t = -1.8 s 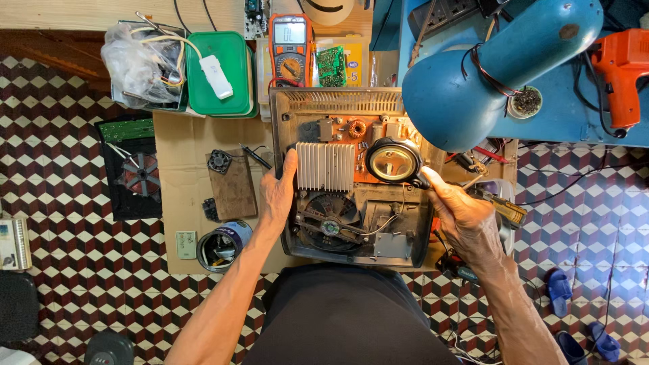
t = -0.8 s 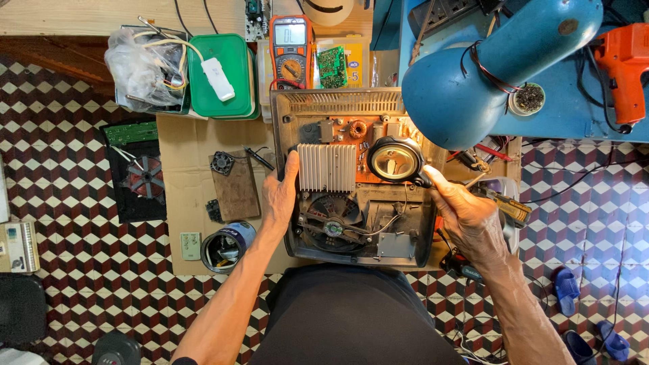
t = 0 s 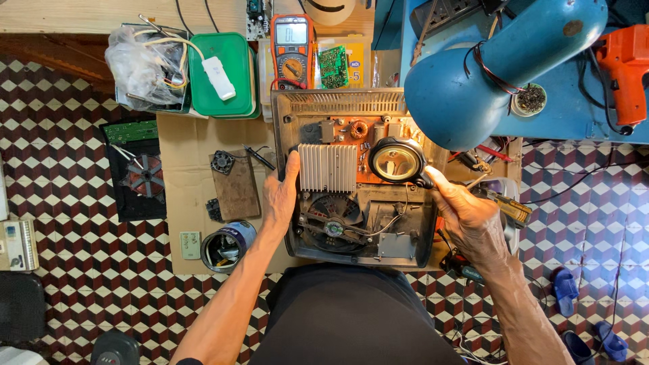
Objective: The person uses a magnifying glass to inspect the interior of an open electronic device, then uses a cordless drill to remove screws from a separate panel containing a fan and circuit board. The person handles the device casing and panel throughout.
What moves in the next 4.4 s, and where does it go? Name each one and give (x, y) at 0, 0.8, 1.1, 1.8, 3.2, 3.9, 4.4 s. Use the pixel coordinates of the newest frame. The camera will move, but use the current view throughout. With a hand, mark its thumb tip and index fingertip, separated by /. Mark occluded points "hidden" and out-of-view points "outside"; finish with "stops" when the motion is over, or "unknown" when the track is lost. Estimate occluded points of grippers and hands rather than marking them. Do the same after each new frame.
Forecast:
open gray device casing with fan and circuit board: (356, 179) (356, 180) (355, 179) (355, 181) (354, 178) (354, 179) (333, 180)
black magnifying glass with clip stand: (396, 161) (397, 161) (397, 161) (396, 162) (397, 161) (396, 163) (401, 175)
left hand: (295, 159)/(302, 176) (294, 159)/(300, 172) (293, 161)/(300, 176) (293, 160)/(299, 178) (293, 159)/(285, 167) (291, 163)/(290, 172) (277, 165)/(282, 184)
right hand: (434, 195)/(433, 172) (436, 195)/(435, 173) (435, 194)/(434, 173) (434, 194)/(434, 173) (436, 193)/(435, 169) (436, 193)/(432, 170) (440, 210)/(439, 183)

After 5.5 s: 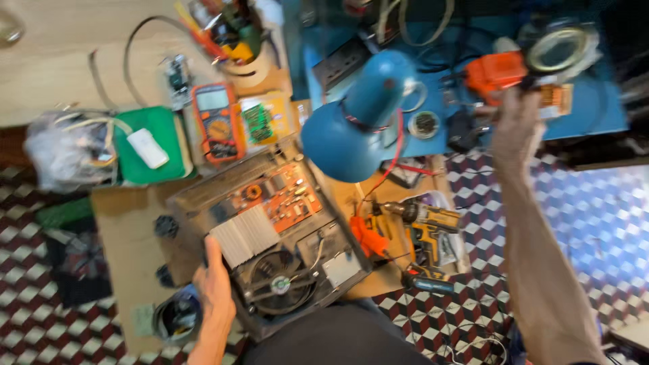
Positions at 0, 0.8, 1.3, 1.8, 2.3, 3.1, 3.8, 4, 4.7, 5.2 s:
open gray device casing with fan and circuit board: (269, 238) (294, 220) (299, 221) (300, 223) (305, 224) (304, 224) (296, 221) (309, 222) (327, 250) (320, 249)
black magnifying glass with clip stand: (557, 49) (472, 114) (472, 114) (472, 114) (472, 114) (472, 114) (472, 114) (472, 114) (472, 114) (533, 82)
left hand: (212, 239)/(228, 248) (238, 229)/(241, 222) (249, 236)/(247, 232) (246, 238)/(246, 228) (249, 239)/(256, 230) (251, 238)/(249, 228) (245, 244)/(248, 234) (265, 267)/(268, 251) (249, 221)/(238, 234) (246, 230)/(246, 244)
right hand: (512, 94)/(507, 98) (351, 222)/(352, 205) (310, 219)/(315, 210) (307, 216)/(314, 207) (311, 222)/(317, 214) (312, 223)/(320, 215) (363, 200)/(374, 200) (364, 185)/(376, 189) (360, 192)/(372, 186) (481, 113)/(483, 111)

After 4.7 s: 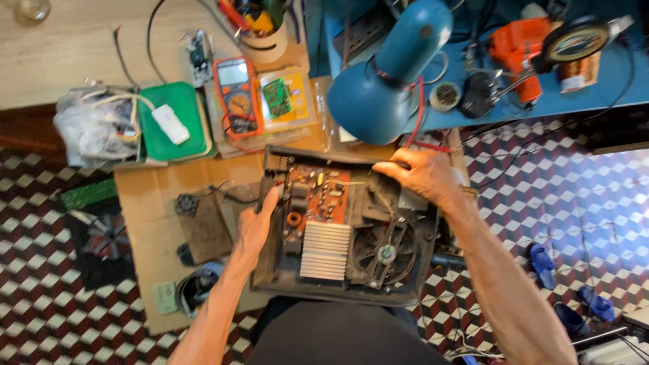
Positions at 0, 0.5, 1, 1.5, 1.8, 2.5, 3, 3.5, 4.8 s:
open gray device casing with fan and circuit board: (347, 225) (338, 227) (350, 214) (354, 216) (346, 216) (369, 207) (361, 198) (374, 185) (368, 200)
black magnifying glass with clip stand: (576, 42) (557, 50) (430, 133) (287, 227) (262, 251) (346, 183) (408, 200) (371, 179) (420, 175)
left hand: (272, 196)/(259, 212) (268, 206)/(266, 222) (276, 204)/(271, 228) (277, 206)/(279, 231) (277, 214)/(279, 240) (288, 193)/(295, 214) (293, 183)/(294, 209) (296, 179)/(310, 198) (291, 179)/(298, 203)
right hand: (381, 166)/(392, 161) (503, 87)/(505, 85) unknown

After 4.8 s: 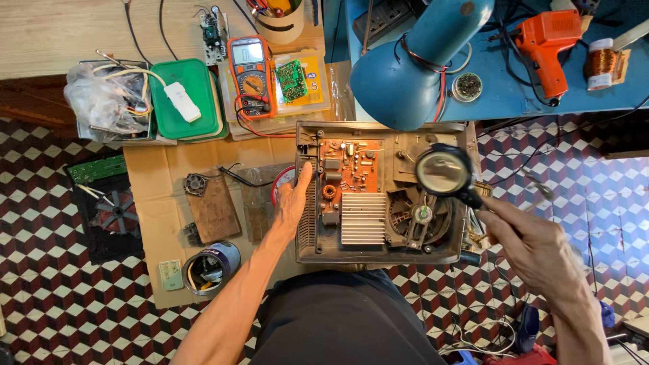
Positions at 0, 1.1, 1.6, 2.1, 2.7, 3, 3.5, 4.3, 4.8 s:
open gray device casing with fan and circuit board: (383, 194) (372, 217) (368, 213) (371, 211) (373, 209) (372, 207) (373, 203) (374, 197) (369, 189)
black magnifying glass with clip stand: (443, 171) (405, 157) (366, 181) (366, 182) (368, 171) (369, 170) (371, 158) (372, 154) (373, 149)
left hand: (307, 168)/(311, 193) (317, 164)/(317, 184) (313, 161)/(313, 183) (318, 156)/(310, 182) (319, 148)/(302, 177) (321, 145)/(299, 175) (329, 132)/(315, 159) (331, 127)/(320, 155) (331, 119)/(310, 145)
right hand: (490, 220)/(483, 204) (467, 157)/(461, 145) (422, 175)/(405, 162) (419, 178)/(409, 162) (418, 176)/(414, 158) (422, 173)/(418, 157) (421, 166)/(417, 149) (420, 159)/(415, 145) (423, 152)/(419, 137)

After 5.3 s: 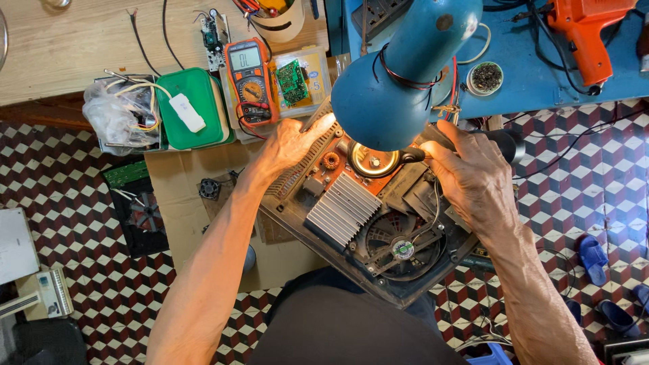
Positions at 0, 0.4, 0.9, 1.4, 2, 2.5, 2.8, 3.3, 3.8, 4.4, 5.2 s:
open gray device casing with fan and circuit board: (375, 198) (377, 198) (377, 198) (377, 197) (379, 201) (378, 201) (378, 202) (379, 203) (375, 205) (374, 205) (376, 212)
black magnifying glass with clip stand: (374, 160) (378, 161) (375, 162) (373, 162) (375, 164) (374, 165) (377, 165) (371, 164) (366, 168) stops
left hand: (329, 125)/(311, 148) (335, 122)/(324, 142) (332, 123)/(307, 151) (332, 122)/(320, 151) (333, 125)/(318, 152) (333, 126)/(324, 151) (327, 133)/(317, 151) (331, 133)/(322, 155) (324, 137)/(308, 162) (316, 143)/(309, 155) (321, 145)/(313, 168)
right hand: (431, 163)/(427, 145) (435, 162)/(432, 144) (436, 162)/(431, 146) (433, 162)/(432, 147) (436, 164)/(434, 149) (436, 165)/(432, 149) (439, 166)/(431, 150) (428, 165)/(428, 150) (426, 168)/(417, 153) stops

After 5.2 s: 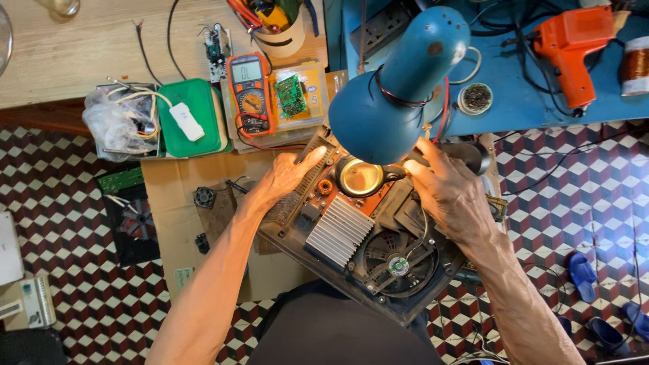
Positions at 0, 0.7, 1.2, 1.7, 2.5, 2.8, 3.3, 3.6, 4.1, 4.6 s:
open gray device casing with fan and circuit board: (370, 219) (358, 241) (363, 240) (356, 215) (330, 194) stops
black magnifying glass with clip stand: (359, 176) (353, 171) (357, 167) (373, 158) (363, 171) (363, 173) (366, 171) stops
left hand: (319, 153)/(311, 176) (266, 221)/(285, 225) (329, 299)/(329, 310) (281, 227)/(304, 225) (262, 190)/(251, 178) (262, 187)/(248, 167) (262, 181)/(244, 161) stops
right hand: (414, 179)/(409, 164) (397, 189)/(393, 175) (397, 191)/(396, 175) (413, 190)/(414, 187) (398, 213)/(397, 198) (398, 213)/(396, 199) (398, 212)/(398, 199) (398, 212)/(399, 198) stops

